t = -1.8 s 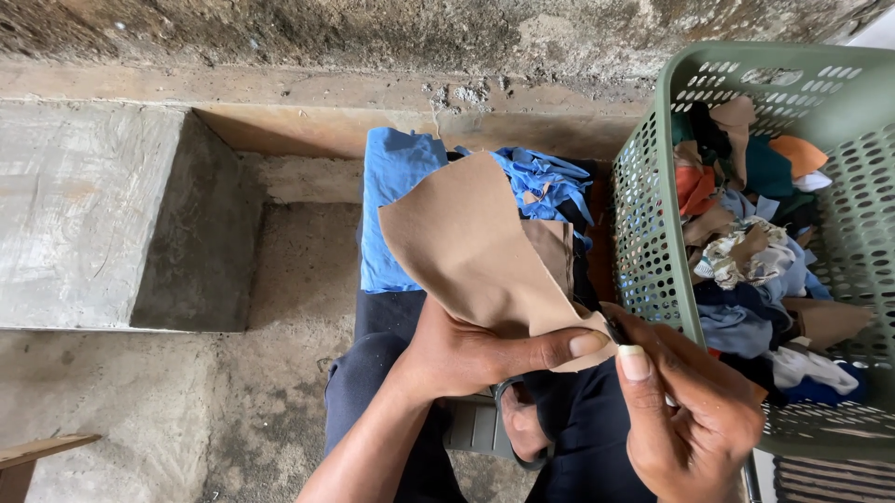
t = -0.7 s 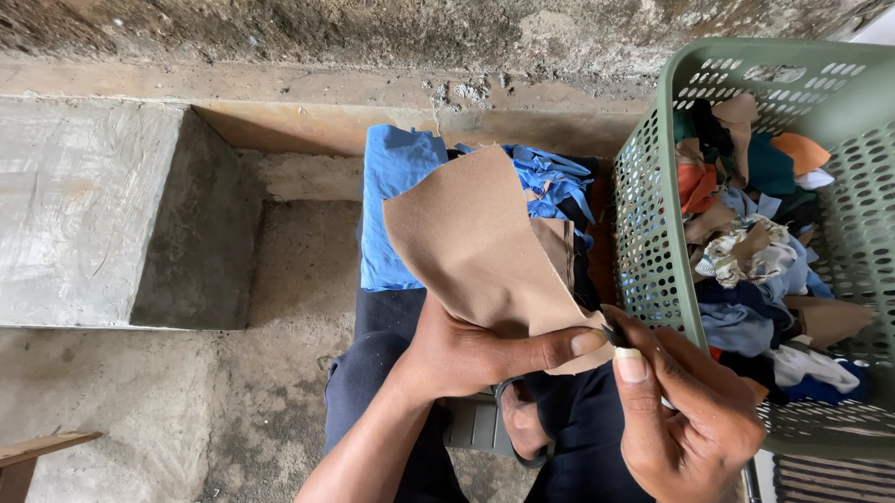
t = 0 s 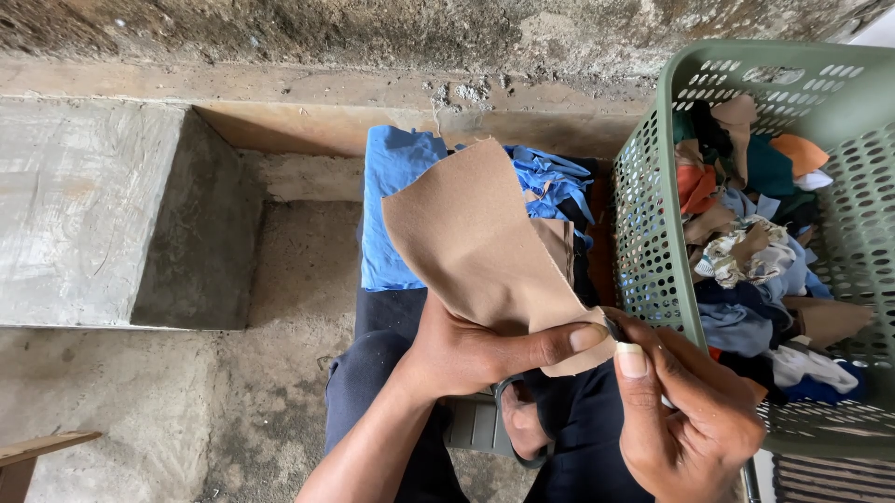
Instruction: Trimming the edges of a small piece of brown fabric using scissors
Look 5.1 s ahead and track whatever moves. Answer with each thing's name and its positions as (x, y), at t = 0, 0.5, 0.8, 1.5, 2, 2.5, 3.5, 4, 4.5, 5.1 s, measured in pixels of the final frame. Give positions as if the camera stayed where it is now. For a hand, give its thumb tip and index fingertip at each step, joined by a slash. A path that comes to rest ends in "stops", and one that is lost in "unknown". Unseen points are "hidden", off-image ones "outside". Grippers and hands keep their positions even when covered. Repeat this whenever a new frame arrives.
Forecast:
brown fabric piece: (482, 251) (482, 250) (498, 258) (510, 257) (506, 251) (515, 242) (533, 250) stops
small black and silver snip scissors: (621, 335) (621, 332) (620, 335) (624, 342) (646, 342) (655, 341) (632, 308) stops
left hand: (587, 334)/(565, 263) (586, 327)/(570, 253) (589, 344)/(575, 275) (591, 345)/(576, 310) (589, 330)/(568, 308) (580, 294)/(558, 265) (589, 299)/(559, 275) stops
right hand: (629, 345)/(619, 322) (633, 345)/(619, 311) (630, 347)/(620, 312) (635, 350)/(623, 324) (653, 362)/(632, 330) (674, 357)/(658, 379) (637, 320)/(601, 326) (637, 314)/(604, 342) (639, 313)/(609, 338) (639, 315)/(605, 349)

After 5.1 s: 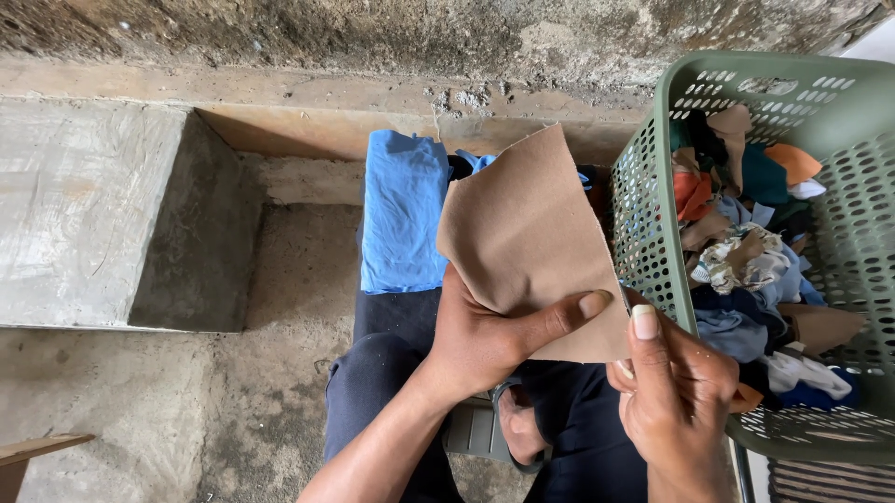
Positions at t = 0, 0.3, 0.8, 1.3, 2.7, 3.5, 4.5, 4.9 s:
small black and silver snip scissors: (629, 306) (629, 306) (627, 301) (630, 306) (636, 301) (661, 340) (627, 307) (625, 305)
left hand: (593, 301)/(564, 273) (596, 301)/(569, 270) (596, 300)/(563, 273) (598, 303)/(563, 265) (597, 302)/(563, 281) (574, 291)/(559, 258) (591, 300)/(552, 263) (590, 298)/(529, 289)
right hand: (637, 318)/(604, 351) (637, 320)/(604, 339) (640, 317)/(607, 311) (638, 317)/(606, 313) (647, 314)/(613, 313) (608, 327)/(619, 332) (640, 327)/(624, 284) (641, 319)/(626, 288)

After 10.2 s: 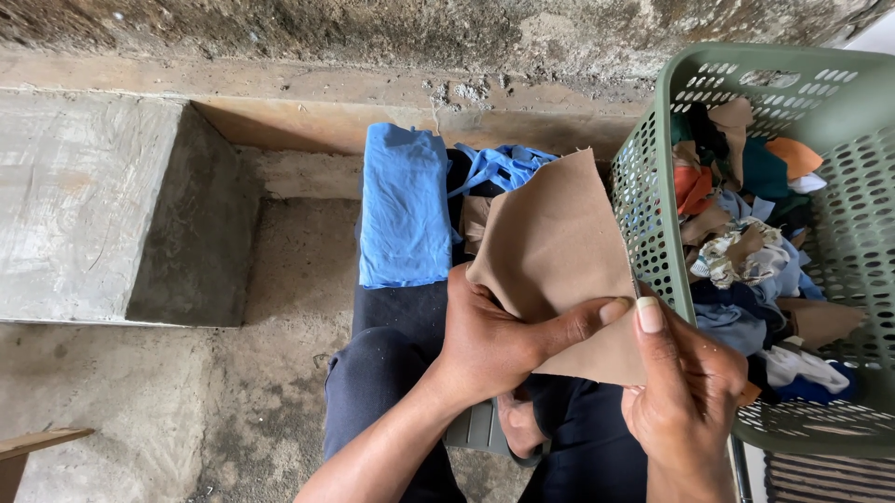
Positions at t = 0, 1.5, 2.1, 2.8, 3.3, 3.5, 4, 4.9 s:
brown fabric piece: (562, 268) (572, 278) (574, 278) (581, 282) (586, 285) (586, 286) (565, 268) (546, 259)
small black and silver snip scissors: (638, 291) (646, 288) (649, 289) (653, 289) (658, 289) (659, 290) (682, 309) (668, 312)
left hand: (608, 303)/(544, 296) (620, 317)/(581, 248) (622, 317)/(582, 247) (627, 324)/(587, 293) (635, 326)/(586, 310) (635, 326)/(587, 308) (608, 305)/(580, 258) (588, 289)/(543, 272)
right hand: (649, 308)/(628, 288) (658, 309)/(632, 296) (659, 308)/(627, 329) (664, 307)/(640, 355) (670, 310)/(643, 301) (671, 310)/(643, 303) (728, 310)/(644, 275) (615, 301)/(615, 312)

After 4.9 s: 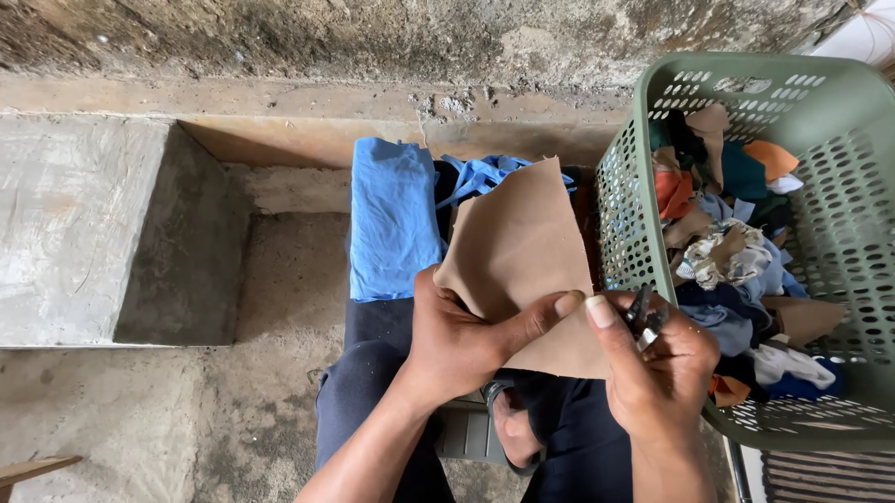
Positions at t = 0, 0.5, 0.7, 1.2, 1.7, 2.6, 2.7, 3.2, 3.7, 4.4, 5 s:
brown fabric piece: (526, 270) (539, 281) (531, 271) (524, 272) (518, 268) (518, 266) (517, 266) (511, 265) (482, 246) (516, 266) (514, 327)
small black and silver snip scissors: (646, 317) (668, 305) (698, 294) (606, 297) (598, 295) (597, 293) (597, 293) (612, 304) (626, 318) (657, 268) (645, 303)
left hand: (565, 298)/(522, 283) (579, 309)/(519, 315) (568, 299)/(516, 305) (566, 297)/(531, 271) (564, 288)/(529, 273) (559, 287)/(522, 273) (558, 286)/(518, 287) (556, 281)/(531, 265) (527, 257)/(515, 237) (501, 251)/(472, 298) (529, 257)/(522, 296)
right hand: (595, 308)/(595, 319) (612, 296)/(611, 300) (646, 284)/(622, 295) (615, 311)/(580, 268) (607, 311)/(586, 279) (605, 309)/(581, 280) (605, 308)/(576, 285) (614, 323)/(586, 323) (576, 312)/(589, 318) (619, 285)/(607, 260) (590, 297)/(592, 298)

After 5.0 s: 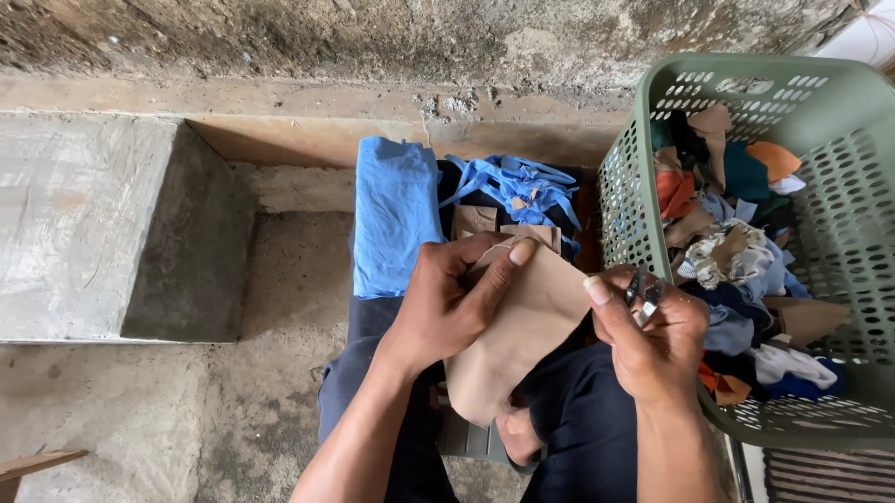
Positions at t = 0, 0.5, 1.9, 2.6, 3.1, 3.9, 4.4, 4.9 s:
brown fabric piece: (515, 319) (511, 309) (510, 302) (508, 313) (507, 312) (507, 304) (505, 303) (501, 296)
small black and silver snip scissors: (643, 296) (667, 283) (658, 271) (621, 294) (647, 274) (640, 277) (647, 275) (629, 287)
left hand: (529, 248)/(523, 286) (511, 244)/(504, 279) (512, 239)/(494, 286) (534, 268)/(519, 296) (518, 267)/(520, 287) (512, 258)/(515, 280) (520, 247)/(505, 282) (549, 298)/(502, 317)
right hand: (590, 290)/(592, 292) (608, 272)/(600, 277) (604, 258)/(593, 263) (565, 287)/(564, 298) (596, 265)/(584, 278) (590, 262)/(578, 275) (606, 255)/(588, 282) (593, 265)/(583, 287)

